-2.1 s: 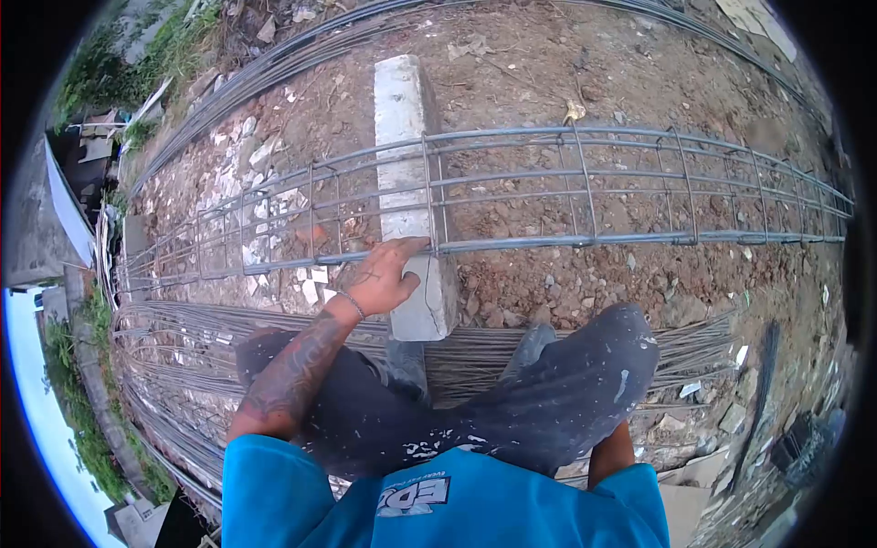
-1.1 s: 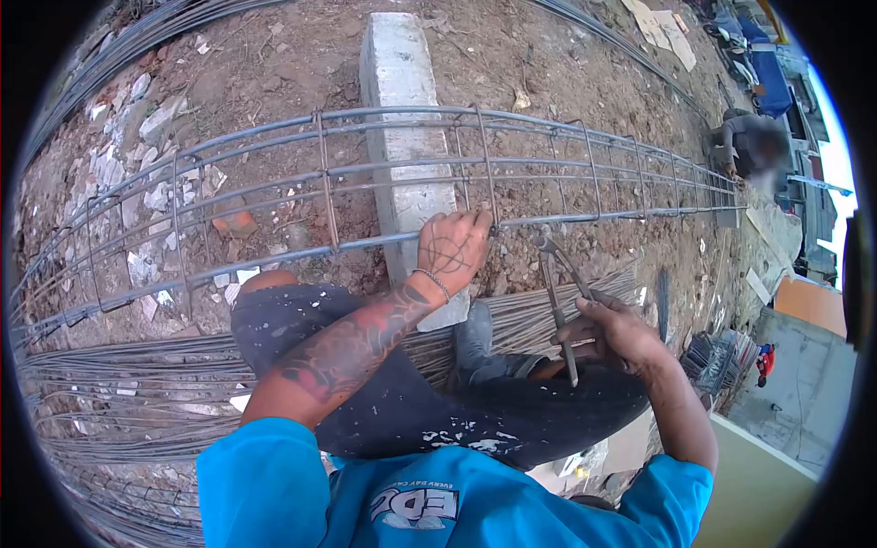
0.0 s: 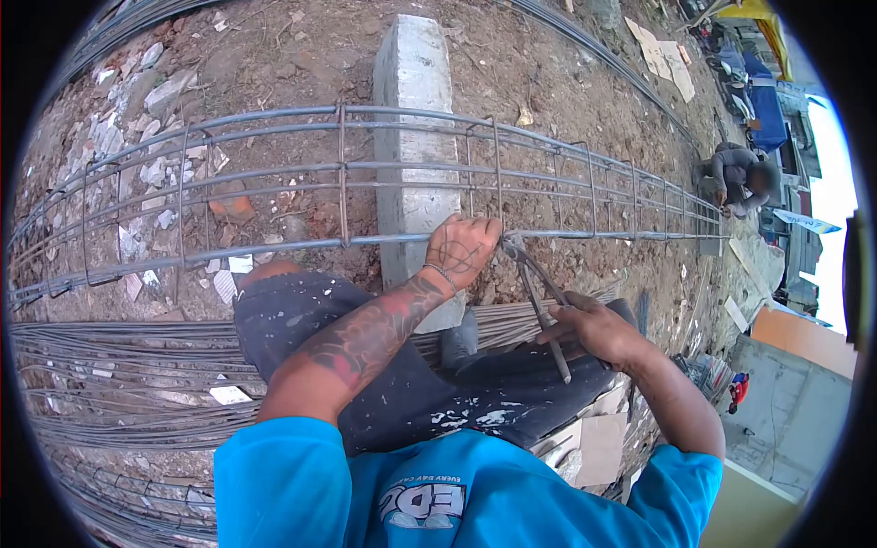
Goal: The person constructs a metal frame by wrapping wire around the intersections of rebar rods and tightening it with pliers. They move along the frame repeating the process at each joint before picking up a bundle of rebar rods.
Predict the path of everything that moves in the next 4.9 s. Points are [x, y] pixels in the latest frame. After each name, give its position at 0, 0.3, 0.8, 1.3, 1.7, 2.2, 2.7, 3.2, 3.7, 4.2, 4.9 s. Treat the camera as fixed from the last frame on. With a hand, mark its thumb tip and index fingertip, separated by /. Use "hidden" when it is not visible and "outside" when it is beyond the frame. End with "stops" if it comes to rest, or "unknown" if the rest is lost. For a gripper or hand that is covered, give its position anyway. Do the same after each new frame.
long steel pliers: [539, 290] [535, 291] [532, 290] [532, 283] [536, 276] [549, 310] [554, 297] [535, 309] [529, 301] [534, 300] [541, 302]
left hand: [487, 241]/[489, 230] [486, 240]/[490, 232] [487, 238]/[490, 234] [488, 240]/[493, 233] [524, 290]/[499, 271] [543, 257]/[544, 270] [541, 237]/[540, 251] [536, 255]/[538, 265] [544, 248]/[539, 275] [541, 259]/[544, 277] [538, 254]/[541, 272]
right hand: [555, 305]/[553, 312] [549, 310]/[549, 321] [544, 318]/[554, 324] [549, 327]/[553, 316] [565, 317]/[561, 297] [547, 353]/[569, 327] [572, 339]/[598, 317] [523, 353]/[549, 365] [527, 356]/[555, 342] [539, 350]/[565, 335] [569, 342]/[583, 330]

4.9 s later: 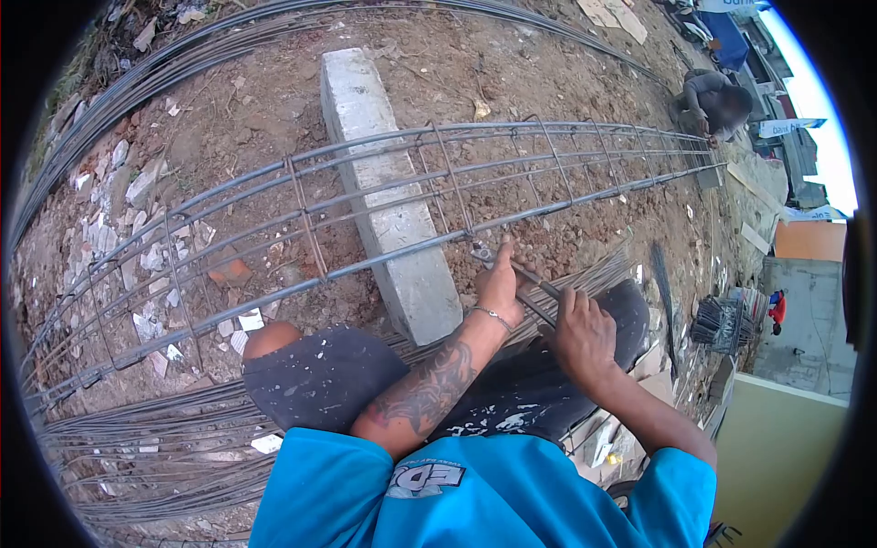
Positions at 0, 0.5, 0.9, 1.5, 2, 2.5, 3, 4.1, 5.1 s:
long steel pliers: [526, 285] [567, 263] [581, 270] hidden hidden [562, 311] stops
short piece of thin tie wire: hidden hidden hidden hidden [551, 245] [540, 232] [677, 223] [568, 200] [561, 206]
left hand: [510, 238]/[519, 255] [545, 254]/[550, 264] [554, 260]/[563, 258] [595, 252]/[597, 245] [549, 263]/[558, 263] [542, 244]/[550, 248] [580, 183]/[546, 186] [559, 176]/[551, 179] [584, 187]/[575, 181]
right hand: [566, 317]/[576, 301] [611, 300]/[610, 276] [594, 314]/[592, 302] [658, 243]/[643, 227] [568, 207]/[547, 205] [548, 204]/[535, 205] [680, 229]/[666, 226] [569, 213]/[573, 196] [569, 211]/[562, 207]

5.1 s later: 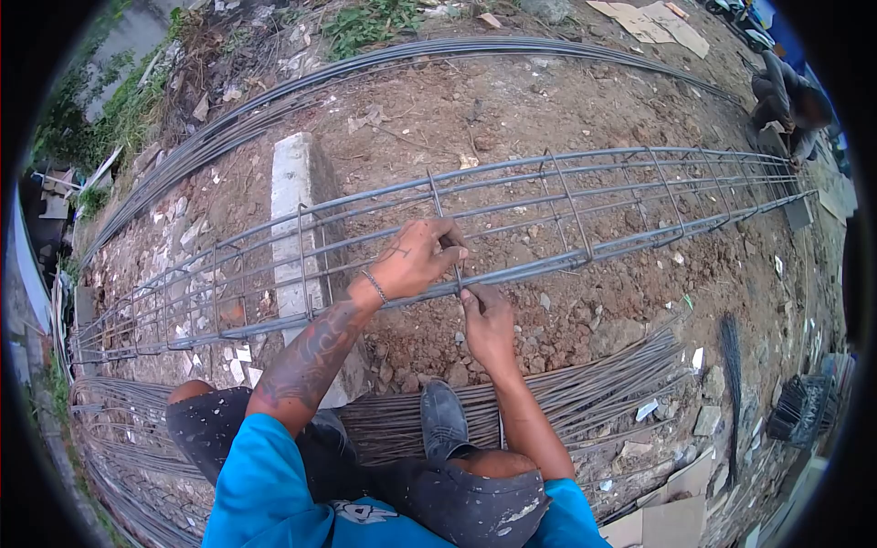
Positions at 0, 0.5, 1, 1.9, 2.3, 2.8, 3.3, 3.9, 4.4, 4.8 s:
left hand: [466, 257]/[457, 249] [453, 310]/[452, 302] [435, 322]/[435, 308] [453, 271]/[450, 272] [453, 271]/[451, 272] [452, 293]/[454, 283] [458, 306]/[458, 292] [454, 275]/[447, 277] [440, 295]/[440, 286] [471, 264]/[446, 295]
right hand: [468, 292]/[470, 286] [464, 293]/[462, 287] [459, 299]/[458, 294] [461, 294]/[460, 290] [463, 298]/[462, 288] [461, 298]/[462, 290] [476, 283]/[484, 283] [460, 289]/[449, 310] [462, 280]/[457, 295] [455, 290]/[468, 303]

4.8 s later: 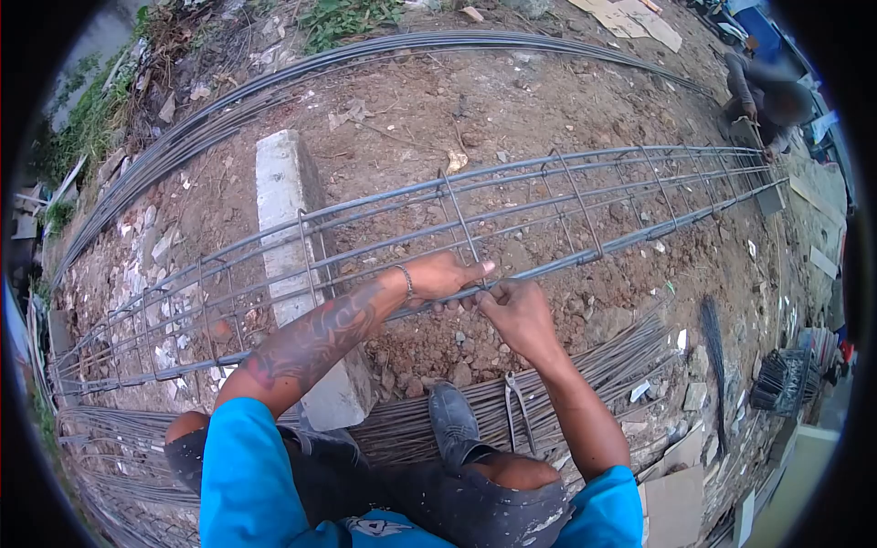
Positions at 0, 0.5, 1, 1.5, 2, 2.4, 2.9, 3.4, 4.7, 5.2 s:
long steel pliers: [518, 414] [518, 414] [518, 414] [516, 400] [527, 393] [479, 348] [456, 344] [447, 343] [521, 295] [532, 287]
left hand: [496, 269]/[468, 301] [495, 272]/[481, 298] [492, 274]/[481, 299] [497, 272]/[476, 301] [498, 272]/[480, 301] [505, 272]/[485, 300] [504, 277]/[479, 300] [510, 271]/[487, 295] stops
right hand: [482, 297]/[494, 309] [507, 283]/[493, 292] [490, 277]/[491, 297] [500, 422]/[520, 411] [538, 413]/[539, 413] [536, 367]/[534, 365] [524, 354]/[526, 356] [514, 353]/[519, 361] [584, 309]/[605, 308] [580, 289]/[596, 279]

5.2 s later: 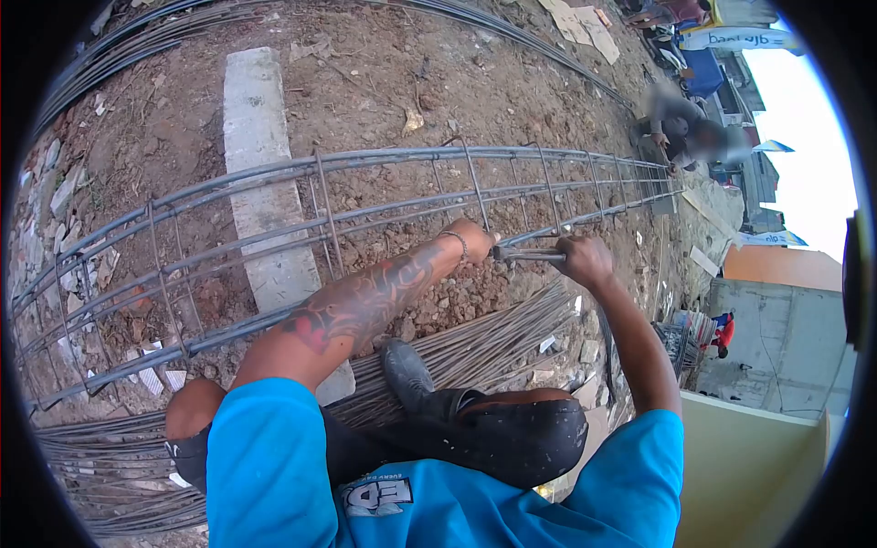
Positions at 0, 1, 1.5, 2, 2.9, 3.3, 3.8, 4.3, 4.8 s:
long steel pliers: [539, 256] [565, 287] [568, 293] [572, 288] [552, 304] [498, 330] [494, 313] [482, 309] [479, 304]
left hand: [499, 236]/[480, 261] [550, 290]/[553, 276] [568, 290]/[565, 279] [575, 289]/[572, 277] [552, 348]/[573, 329] [508, 313]/[498, 321] [468, 295]/[465, 305] [438, 363]/[434, 358] unknown
right hand: [552, 259]/[563, 253] [581, 316]/[593, 300] [579, 316]/[597, 289] [593, 301]/[602, 287] [560, 336]/[572, 331] [503, 361]/[508, 344] [505, 352]/[501, 340] [495, 335]/[502, 327] [491, 327]/[503, 323]

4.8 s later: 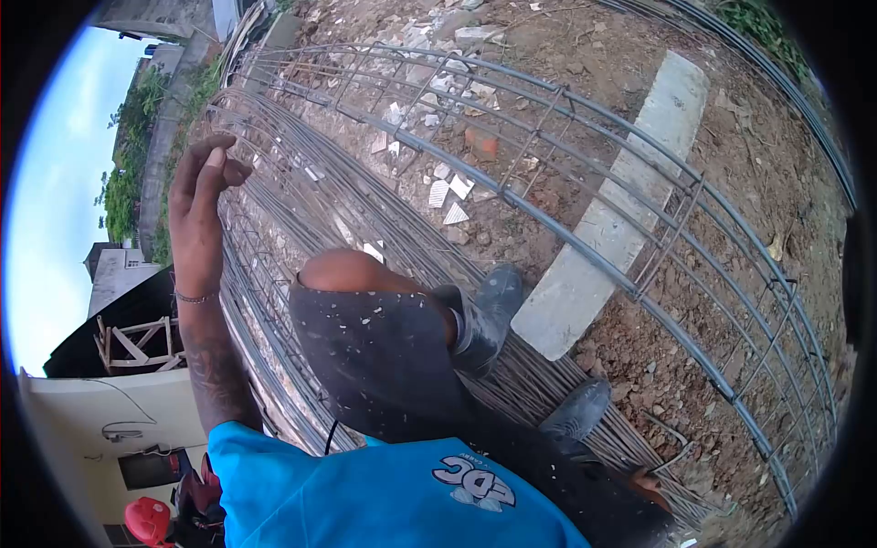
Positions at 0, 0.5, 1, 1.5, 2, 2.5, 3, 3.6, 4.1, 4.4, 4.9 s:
long steel pliers: [667, 445] [651, 540] hidden hidden outside hidden hidden outside [671, 512] [665, 477] [654, 453]
left hand: [215, 149]/[236, 141] [329, 348]/[348, 364] outside/[207, 521] [151, 534]/[177, 483] unknown
right hand: [649, 469]/[656, 479] [651, 530]/[654, 532] unknown

